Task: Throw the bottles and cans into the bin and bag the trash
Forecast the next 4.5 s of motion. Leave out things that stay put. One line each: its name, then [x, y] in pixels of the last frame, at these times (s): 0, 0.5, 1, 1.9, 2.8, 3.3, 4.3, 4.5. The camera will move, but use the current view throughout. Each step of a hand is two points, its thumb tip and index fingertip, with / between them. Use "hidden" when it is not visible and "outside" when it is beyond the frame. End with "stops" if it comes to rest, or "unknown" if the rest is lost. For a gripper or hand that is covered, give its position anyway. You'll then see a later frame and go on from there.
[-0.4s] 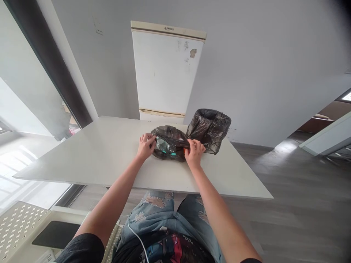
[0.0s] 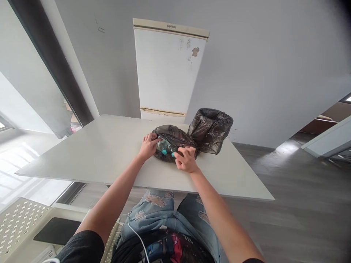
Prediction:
black plastic bag: [173, 141] [175, 141] [173, 138] [167, 143] [170, 147] [168, 142] [170, 147] [169, 148]
clear water bottle with teal cap: [163, 148] [165, 147] [132, 125] [119, 126] stops
clear water bottle with teal cap: [173, 151] [174, 150] [174, 149] [171, 150] [179, 148] [172, 152] [150, 137] [132, 136]
left hand: [155, 144]/[162, 141] [160, 149]/[169, 148] [117, 119]/[120, 113] [129, 136]/[121, 133] [152, 149]/[155, 150] [151, 142]/[157, 143] [145, 149]/[149, 140] [135, 148]/[131, 140]
right hand: [179, 158]/[175, 156] [181, 153]/[173, 151] [180, 155]/[174, 151] [175, 154]/[172, 148] [181, 147]/[180, 143] [191, 145]/[191, 143] [173, 153]/[172, 157] [176, 152]/[177, 158]

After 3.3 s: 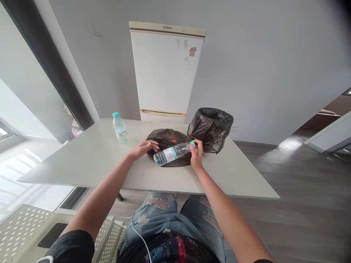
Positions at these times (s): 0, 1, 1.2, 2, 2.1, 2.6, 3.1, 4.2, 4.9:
black plastic bag: [169, 143] [171, 148] [170, 149] [171, 149] [171, 149] [170, 149] [173, 146] [172, 151] [175, 150]
clear water bottle with teal cap: [173, 153] [150, 139] [133, 138] [108, 141] stops
orange soda can: hidden [174, 141] [174, 141] [174, 141] [174, 141] [174, 141] [174, 141] [178, 147] [153, 138]
left hand: [151, 144]/[158, 144] [146, 151]/[149, 141] [136, 151]/[131, 142] [120, 150]/[105, 145] [120, 150]/[104, 145] [114, 147]/[104, 147] [170, 154]/[174, 154] [173, 153]/[171, 139] [142, 136]/[148, 128]
right hand: [192, 145]/[192, 143] [174, 154]/[174, 158] [178, 153]/[178, 159] [179, 152]/[179, 156] [176, 154]/[179, 161] [183, 150]/[178, 145] [181, 151]/[181, 156] [183, 145]/[181, 142] [181, 149]/[179, 147]

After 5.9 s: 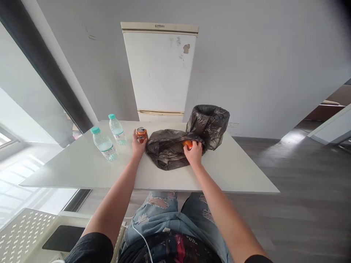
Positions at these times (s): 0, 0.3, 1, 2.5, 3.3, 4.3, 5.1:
black plastic bag: [170, 149] [170, 149] [170, 149] [173, 152] [169, 180] [182, 178] [185, 183]
orange soda can: [189, 145] [182, 147] [171, 153] [136, 150] [136, 147] stops
left hand: [147, 139]/[135, 130] [147, 139]/[147, 138] [164, 162]/[169, 144] [143, 150]/[141, 146] [149, 157]/[152, 151] [146, 156]/[151, 149] [160, 164]/[163, 157]
right hand: [187, 146]/[190, 141] [187, 143]/[185, 144] [179, 144]/[173, 147] [168, 177]/[164, 178] [204, 221]/[193, 207] [207, 158]/[207, 157] [197, 155]/[199, 159]

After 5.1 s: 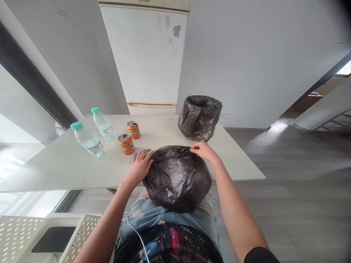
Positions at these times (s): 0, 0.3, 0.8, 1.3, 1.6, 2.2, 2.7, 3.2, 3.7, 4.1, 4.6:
black plastic bag: [177, 178] [178, 170] [173, 166] [169, 163] [163, 160] [157, 162] [155, 160] [152, 155] [152, 158] stops
left hand: [152, 159]/[155, 152] [150, 155]/[150, 146] [149, 149]/[151, 144] [163, 151]/[160, 142] [161, 147]/[160, 139] [164, 148]/[159, 139] [162, 147]/[157, 139] [174, 166]/[173, 154] [156, 161]/[153, 151] [170, 139]/[170, 131] [159, 139]/[155, 132]
right hand: [190, 148]/[192, 151] [200, 135]/[199, 140] [198, 143]/[197, 141] [185, 161]/[182, 154] [181, 147]/[177, 140] [170, 138]/[169, 132] [169, 142]/[170, 136] stops

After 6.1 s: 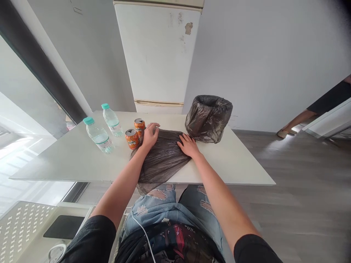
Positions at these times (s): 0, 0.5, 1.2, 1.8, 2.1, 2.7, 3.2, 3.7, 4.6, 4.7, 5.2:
black plastic bag: [161, 157] [160, 156] [170, 169] [170, 156] [172, 150] [172, 150] [170, 150] [170, 149] [173, 149] [173, 148] [179, 151]
left hand: [157, 127]/[161, 126] [147, 182]/[152, 164] [137, 187]/[149, 182] [143, 149]/[144, 144] [154, 141]/[153, 130] [166, 150]/[162, 143] [174, 147]/[176, 137] [178, 148]/[178, 140] [164, 146]/[162, 138] stops
right hand: [178, 141]/[180, 136] [182, 137]/[178, 137] [193, 183]/[185, 181] [192, 148]/[193, 155] [188, 143]/[190, 148] [180, 152]/[179, 143] [183, 143]/[179, 137] [181, 147]/[178, 140] [190, 147]/[189, 140] [190, 147]/[189, 140] [201, 153]/[200, 145]

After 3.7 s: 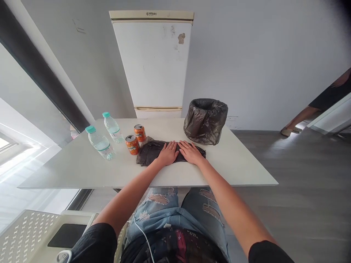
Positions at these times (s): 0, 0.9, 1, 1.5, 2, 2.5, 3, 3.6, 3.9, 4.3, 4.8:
black plastic bag: [170, 153] [173, 152] [173, 151] [179, 154] [181, 154] [184, 152] [177, 154] [168, 152] [163, 154] stops
left hand: [178, 151]/[177, 143] [164, 150]/[162, 142] [164, 150]/[162, 142] [166, 152]/[163, 143] [164, 150]/[161, 142] [165, 151]/[162, 143] [164, 147]/[162, 141] [156, 141]/[156, 137] [156, 143]/[158, 137] [166, 152]/[166, 144] unknown
right hand: [180, 149]/[177, 143] [190, 150]/[188, 143] [190, 150]/[189, 143] [201, 155]/[200, 147] [214, 154]/[220, 161] [221, 152]/[217, 152] [194, 147]/[205, 139] [153, 159]/[158, 145] [166, 148]/[166, 142] [165, 157]/[166, 147] [165, 157]/[166, 147]

